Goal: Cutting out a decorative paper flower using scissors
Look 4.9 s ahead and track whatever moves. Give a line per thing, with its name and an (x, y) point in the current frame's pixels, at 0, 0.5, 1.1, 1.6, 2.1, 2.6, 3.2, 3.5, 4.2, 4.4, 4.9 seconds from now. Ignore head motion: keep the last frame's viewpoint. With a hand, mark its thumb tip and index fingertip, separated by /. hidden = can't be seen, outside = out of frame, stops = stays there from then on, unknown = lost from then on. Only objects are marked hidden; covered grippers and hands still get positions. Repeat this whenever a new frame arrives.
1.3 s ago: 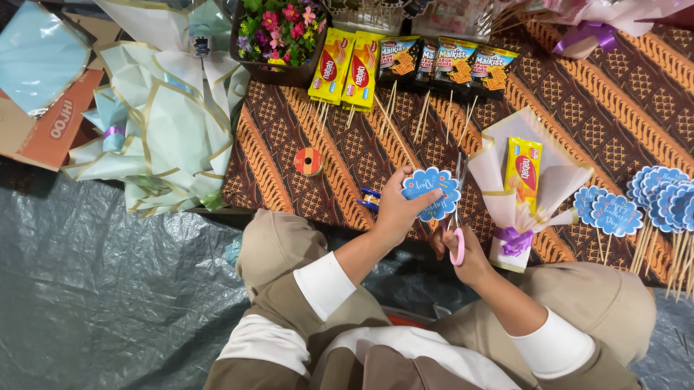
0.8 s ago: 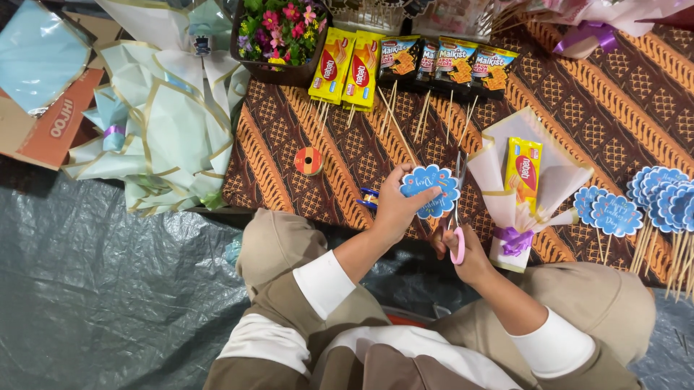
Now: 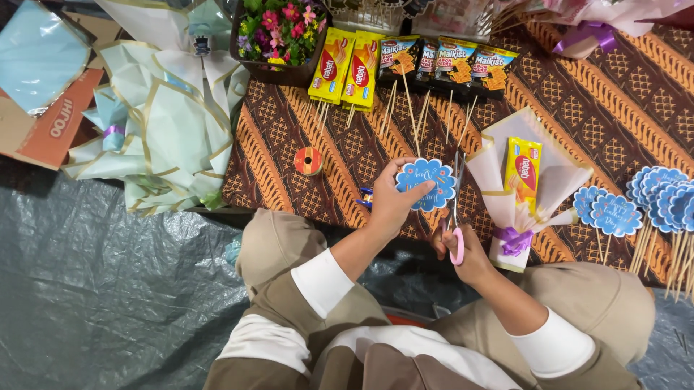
blue paper flower on a wooden skewer: (426, 184) (425, 182) (422, 180) (421, 179) (419, 177) (417, 175) (415, 174) stops
pink-handled scissors: (454, 214) (453, 215) (452, 215) (451, 215) (449, 215) (447, 215) (446, 216) (445, 216) stops
left hand: (433, 184)/(416, 161) (432, 183)/(415, 160) (428, 181)/(411, 158) (426, 178)/(408, 157) (425, 176)/(407, 154) (422, 174)/(403, 154) (420, 173)/(401, 153) stops
right hand: (444, 231)/(441, 258) (444, 231)/(442, 257) (441, 233)/(442, 259) (439, 235)/(441, 261) (439, 235)/(443, 261) (439, 238)/(443, 263) (435, 236)/(442, 262) (433, 235)/(440, 264) stops

